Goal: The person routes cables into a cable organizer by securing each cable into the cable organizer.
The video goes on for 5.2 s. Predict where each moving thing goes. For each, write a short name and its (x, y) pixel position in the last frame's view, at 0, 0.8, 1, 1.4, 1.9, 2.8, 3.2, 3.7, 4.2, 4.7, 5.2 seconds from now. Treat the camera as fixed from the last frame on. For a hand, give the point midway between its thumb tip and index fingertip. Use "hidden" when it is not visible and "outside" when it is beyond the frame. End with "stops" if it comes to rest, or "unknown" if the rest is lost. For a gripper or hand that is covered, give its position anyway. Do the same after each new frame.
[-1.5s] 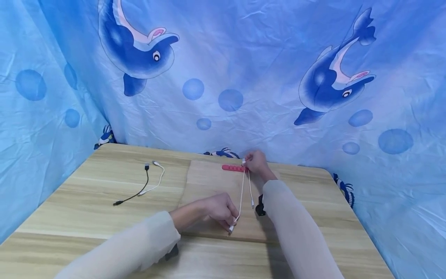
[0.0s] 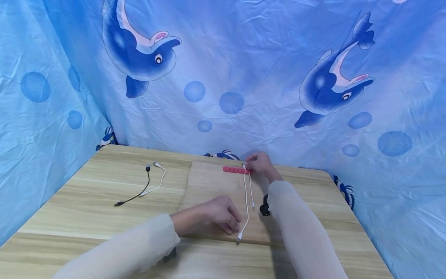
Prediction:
short white cable: (162, 180) (162, 180) (162, 180) (162, 180) (158, 182) (163, 189) (162, 192) (165, 193) (167, 189) (168, 180) (184, 170)
left hand: (235, 228) (196, 198) (180, 193) (151, 185) (141, 192) (147, 205) (147, 207) (147, 207) (146, 207) (150, 200) (167, 188)
right hand: (243, 165) (229, 159) (222, 158) (208, 160) (190, 162) (167, 172) (161, 176) (162, 178) (164, 172) (170, 158) (189, 146)

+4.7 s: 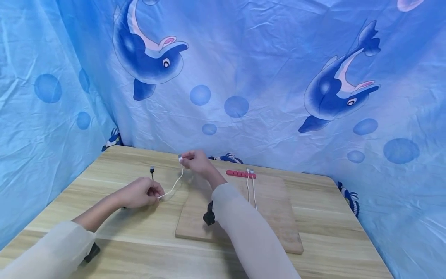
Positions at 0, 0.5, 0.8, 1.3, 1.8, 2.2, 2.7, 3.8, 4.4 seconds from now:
short white cable: (177, 181) (192, 171) (204, 170) (228, 169) (240, 173) (243, 174) (244, 177) (245, 184) (245, 186)
left hand: (155, 201) (172, 190) (185, 187) (209, 185) (221, 190) (224, 194) (230, 199) (240, 207) (241, 208)
right hand: (175, 160) (194, 148) (209, 145) (238, 150) (247, 156) (247, 159) (246, 162) (244, 168) (242, 169)

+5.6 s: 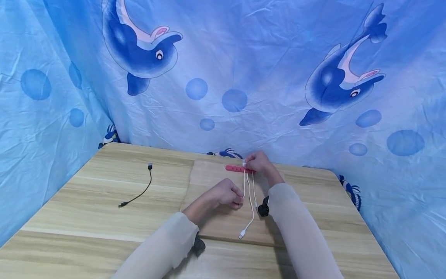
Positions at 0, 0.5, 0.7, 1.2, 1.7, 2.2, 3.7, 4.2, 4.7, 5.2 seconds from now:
black cable: (146, 190) (146, 190) (146, 190) (146, 190) (146, 190) (146, 190) (138, 196) (149, 209) (147, 208) (158, 203)
left hand: (240, 203) (238, 203) (238, 203) (215, 195) (176, 188) (135, 190) (123, 207) (129, 219) stops
right hand: (242, 166) (241, 165) (241, 165) (238, 160) (228, 158) (212, 160) (157, 173) (151, 182) stops

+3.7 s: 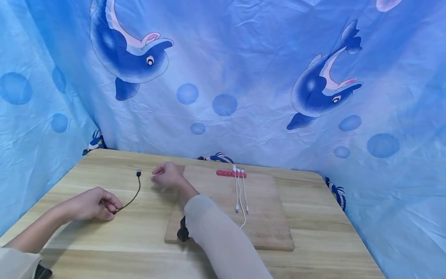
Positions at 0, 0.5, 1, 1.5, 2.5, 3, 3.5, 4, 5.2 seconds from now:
black cable: (135, 196) (147, 209) (145, 208) (156, 203) (161, 197) (171, 196) (192, 191) (208, 187) (231, 187)
left hand: (111, 214) (117, 226) (118, 228) (120, 226) (121, 221) (142, 213) (166, 208) (186, 207) (223, 207)
right hand: (147, 178) (140, 187) (141, 188) (143, 189) (157, 178) (172, 169) (195, 165) (213, 165) (231, 168)

